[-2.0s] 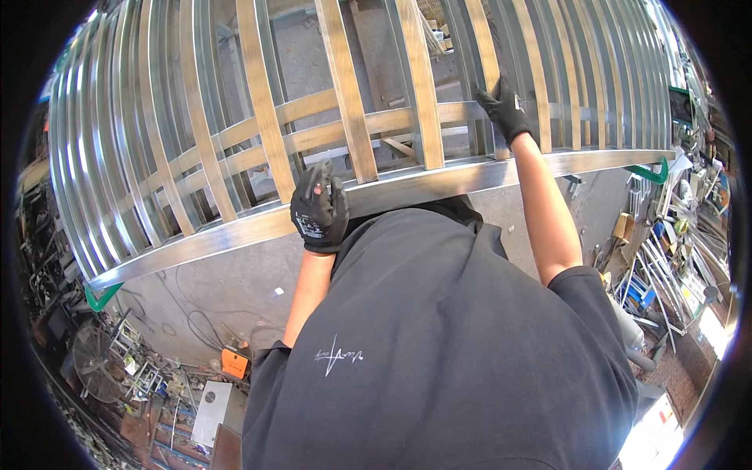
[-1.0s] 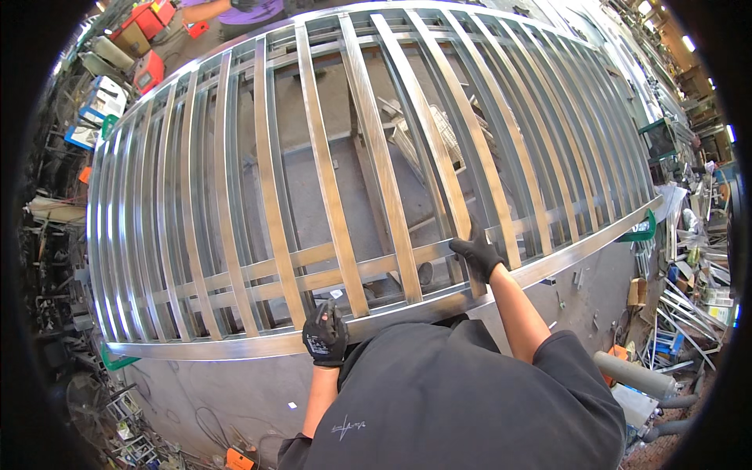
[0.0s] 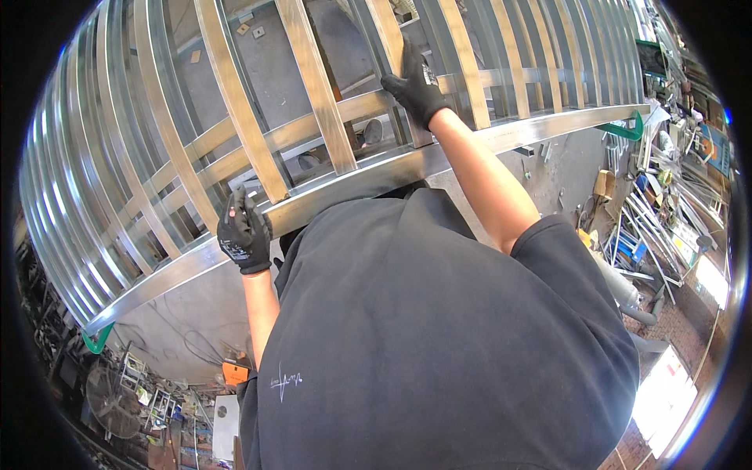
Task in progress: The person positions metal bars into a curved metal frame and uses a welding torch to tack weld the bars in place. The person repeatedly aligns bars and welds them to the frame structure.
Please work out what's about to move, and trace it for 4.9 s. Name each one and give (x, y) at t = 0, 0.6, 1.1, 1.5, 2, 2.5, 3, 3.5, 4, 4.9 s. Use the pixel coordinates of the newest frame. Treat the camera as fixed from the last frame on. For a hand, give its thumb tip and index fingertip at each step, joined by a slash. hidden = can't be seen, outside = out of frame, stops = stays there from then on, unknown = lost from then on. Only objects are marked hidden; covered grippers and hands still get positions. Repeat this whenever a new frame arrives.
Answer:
square steel bar: (385, 29) (377, 27) (478, 35) (641, 314) (607, 353) (589, 342) (604, 313) (719, 227) outside outside
left hand: (245, 201)/(240, 185) (243, 205)/(237, 186) (465, 202)/(455, 143) (510, 229)/(527, 215) (540, 248)/(548, 240) (499, 215)/(515, 200) (509, 223)/(521, 197) (502, 228)/(521, 184) (222, 195)/(210, 169) (215, 225)/(201, 211)
right hand: (381, 81)/(405, 36) (361, 53)/(372, 25) (440, 120)/(456, 66) unknown

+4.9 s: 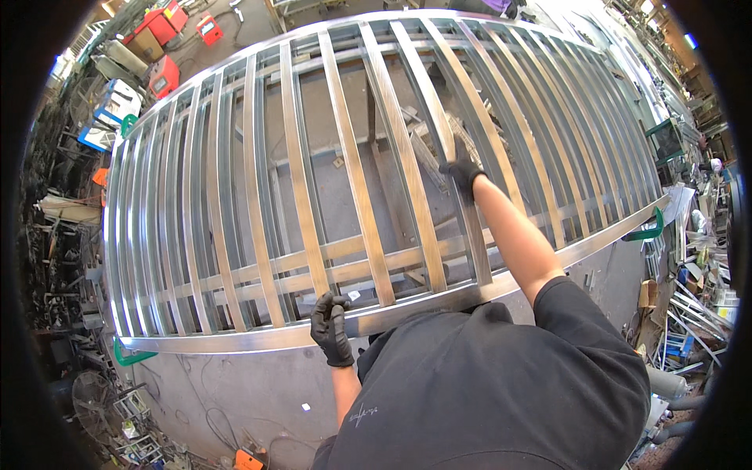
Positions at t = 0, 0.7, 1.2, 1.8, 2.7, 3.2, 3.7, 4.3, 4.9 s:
square steel bar: (444, 135) (451, 168) (458, 164) (470, 208) stops
square steel bar: (349, 153) (349, 153) (349, 153) (349, 153) (354, 201) (350, 197) (348, 218) (568, 367) (582, 450)
left hand: (337, 308)/(328, 295) (334, 289)/(331, 273) (347, 280)/(346, 266) (388, 248)/(347, 220) (373, 204)/(362, 192) (371, 205)/(365, 195) (355, 225)/(360, 223) (517, 392)/(533, 364) (554, 437)/(563, 419)
right hand: (439, 165)/(454, 132) (433, 168)/(455, 134) (433, 162)/(443, 155) (485, 261)/(479, 250) (382, 317)/(396, 305) (388, 318)/(395, 307) (442, 263)/(431, 252) (626, 331)/(619, 305) (628, 466)/(634, 455)

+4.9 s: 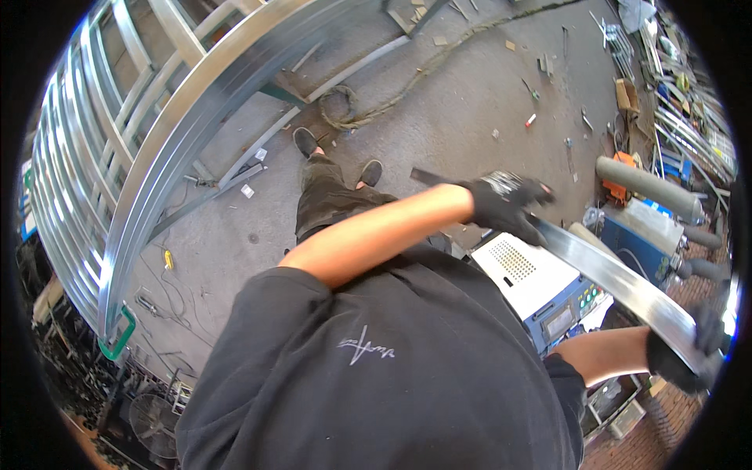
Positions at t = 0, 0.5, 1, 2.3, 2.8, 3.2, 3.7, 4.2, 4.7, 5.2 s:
square steel bar: (599, 268) (525, 186) (525, 193) (638, 64) hidden (108, 14) (112, 27) (130, 45) (130, 50) outside
left hand: (531, 241)/(540, 204) (245, 223)/(233, 209) (270, 256)/(263, 247) (466, 149)/(461, 86) unknown
right hand: (698, 318)/(704, 290) (532, 177)/(540, 177) (527, 182)/(536, 177) unknown

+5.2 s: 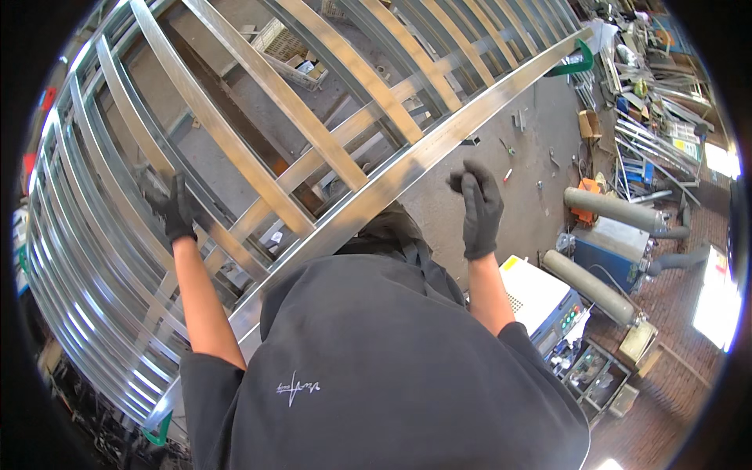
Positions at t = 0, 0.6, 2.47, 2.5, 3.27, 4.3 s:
left hand: (178, 173)/(153, 165) (259, 240)/(228, 246) (353, 149)/(317, 143) (346, 153)/(314, 150) (339, 168)/(333, 209) (504, 102)/(503, 100)
right hand: (462, 175)/(459, 161) (384, 129)/(388, 102) (489, 222)/(488, 212) (491, 222)/(489, 212) (531, 230)/(527, 231) (566, 143)/(565, 147)

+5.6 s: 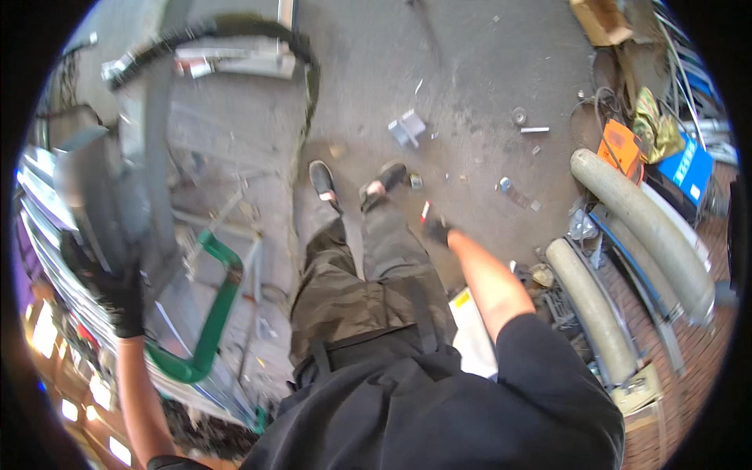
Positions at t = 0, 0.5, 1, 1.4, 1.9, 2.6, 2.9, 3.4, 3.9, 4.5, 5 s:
metal spacer jig with crossbar: (407, 129) (407, 129) (394, 146) (465, 222) (493, 193) (68, 266) (72, 256) (75, 249) (71, 253) (71, 255) (61, 276)
right hand: (421, 209)/(427, 204) (425, 130)/(428, 129) (392, 161)/(393, 172) (469, 232)/(467, 238) (497, 195)/(493, 203) (66, 233)/(58, 216) (69, 208)/(61, 203) (52, 165)/(38, 175) (59, 193)/(49, 201) (58, 216)/(49, 218) (63, 223)/(58, 222)

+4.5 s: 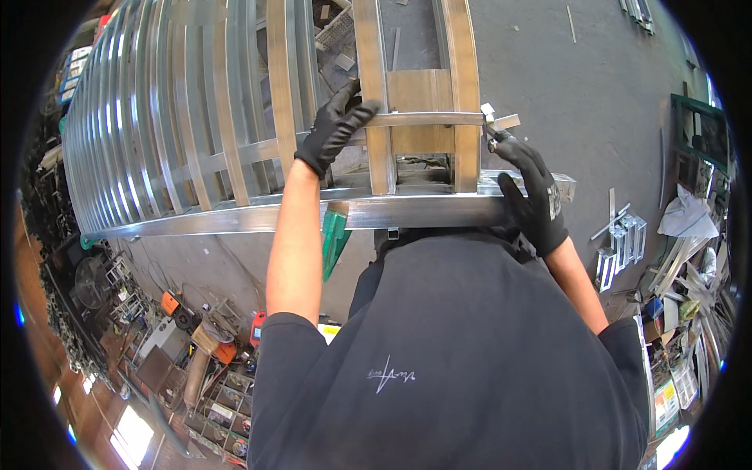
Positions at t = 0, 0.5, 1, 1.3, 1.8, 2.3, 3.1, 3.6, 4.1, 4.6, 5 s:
handheld welding torch with hose: (492, 125) (492, 125) (492, 125) (492, 125) (492, 125) (490, 132) (724, 260) hidden (511, 187) (499, 163) (500, 157)
left hand: (373, 104)/(362, 85) (378, 100)/(376, 98) (373, 100)/(366, 84) (379, 102)/(377, 86) (390, 114)/(381, 83) (380, 126)/(365, 92) (384, 113)/(369, 78) (384, 116)/(363, 79) (384, 122)/(364, 82) stops
right hand: (505, 176)/(502, 148) (468, 127)/(464, 107) (471, 136)/(467, 113) (582, 196)/(587, 179) (535, 139)/(530, 130) (481, 145)/(487, 153) (683, 285)/(661, 233) (687, 294)/(675, 217) (575, 241)/(552, 207) (562, 209)/(549, 193) (562, 199)/(552, 189)

